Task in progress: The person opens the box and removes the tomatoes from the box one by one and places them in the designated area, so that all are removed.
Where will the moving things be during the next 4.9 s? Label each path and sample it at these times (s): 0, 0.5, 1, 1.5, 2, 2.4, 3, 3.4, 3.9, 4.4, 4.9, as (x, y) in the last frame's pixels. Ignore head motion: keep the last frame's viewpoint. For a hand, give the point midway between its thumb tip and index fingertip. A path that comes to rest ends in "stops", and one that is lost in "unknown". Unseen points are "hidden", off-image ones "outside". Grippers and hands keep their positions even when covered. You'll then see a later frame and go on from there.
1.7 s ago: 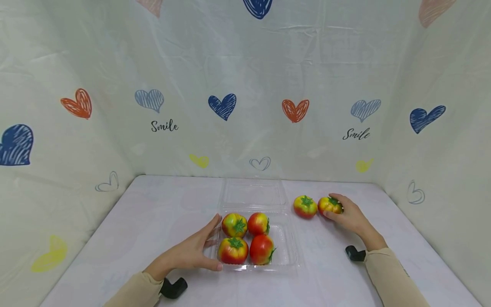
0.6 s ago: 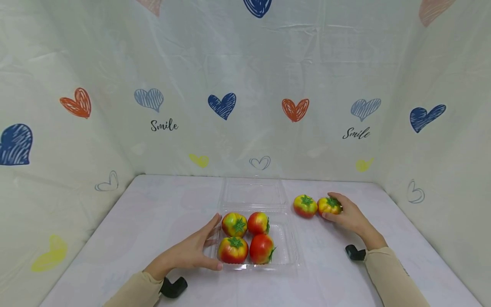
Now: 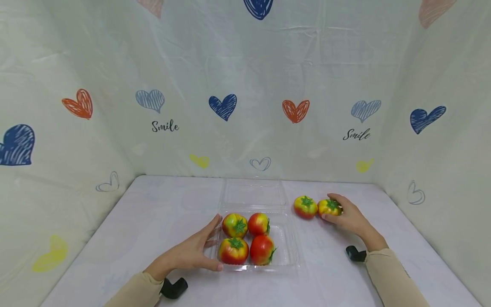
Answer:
right hand: (326, 206) (326, 202) (321, 200) (311, 202) (297, 209) (282, 217) (268, 229) (263, 236) (259, 242) (257, 247) (256, 251)

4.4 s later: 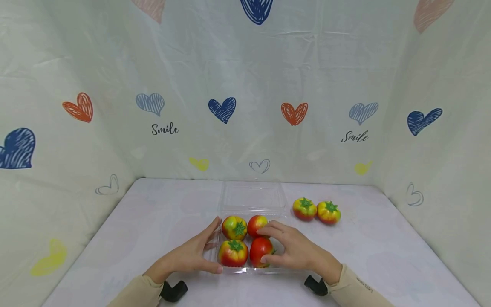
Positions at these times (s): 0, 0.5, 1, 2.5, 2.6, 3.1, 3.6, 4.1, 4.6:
red and yellow tomato: (262, 252) (262, 253) (267, 251) (269, 251) (268, 251) (268, 250) (272, 244) (278, 236) (284, 228)
right hand: (256, 249) (256, 253) (260, 251) (262, 253) (262, 253) (264, 251) (269, 248) (275, 240) (280, 232)

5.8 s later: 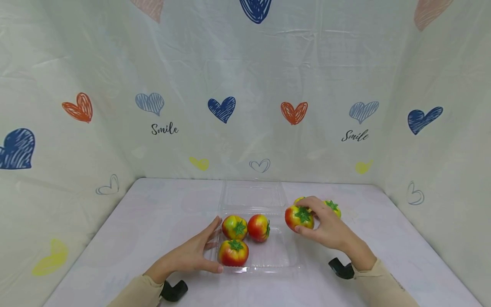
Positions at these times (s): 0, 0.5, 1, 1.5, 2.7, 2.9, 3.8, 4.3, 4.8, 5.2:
red and yellow tomato: (299, 218) (306, 214) (316, 211) (326, 207) (348, 200) (351, 200) (352, 205) (351, 208) stops
right hand: (295, 220) (302, 217) (313, 211) (324, 206) (346, 197) (349, 197) (352, 201) (351, 204) (352, 206) (350, 208)

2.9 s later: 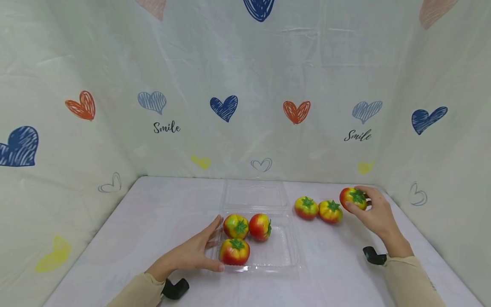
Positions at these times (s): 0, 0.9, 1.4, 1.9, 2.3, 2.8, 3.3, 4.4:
red and yellow tomato: (353, 200) (355, 205) (353, 208) (353, 209) stops
right hand: (351, 197) (354, 202) (353, 204) (354, 206) (352, 208) (351, 207) (351, 207) (353, 201)

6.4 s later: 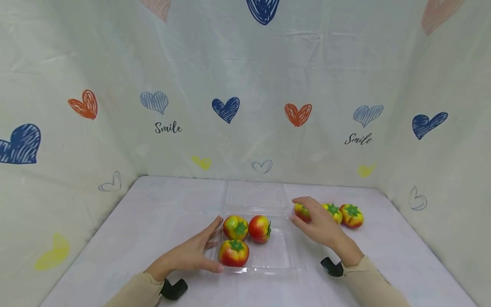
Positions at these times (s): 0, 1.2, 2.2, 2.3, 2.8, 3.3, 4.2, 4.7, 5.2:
right hand: (290, 212) (261, 226) (257, 230) (256, 230) (257, 230) (260, 229) (259, 235) (262, 235) (257, 238)

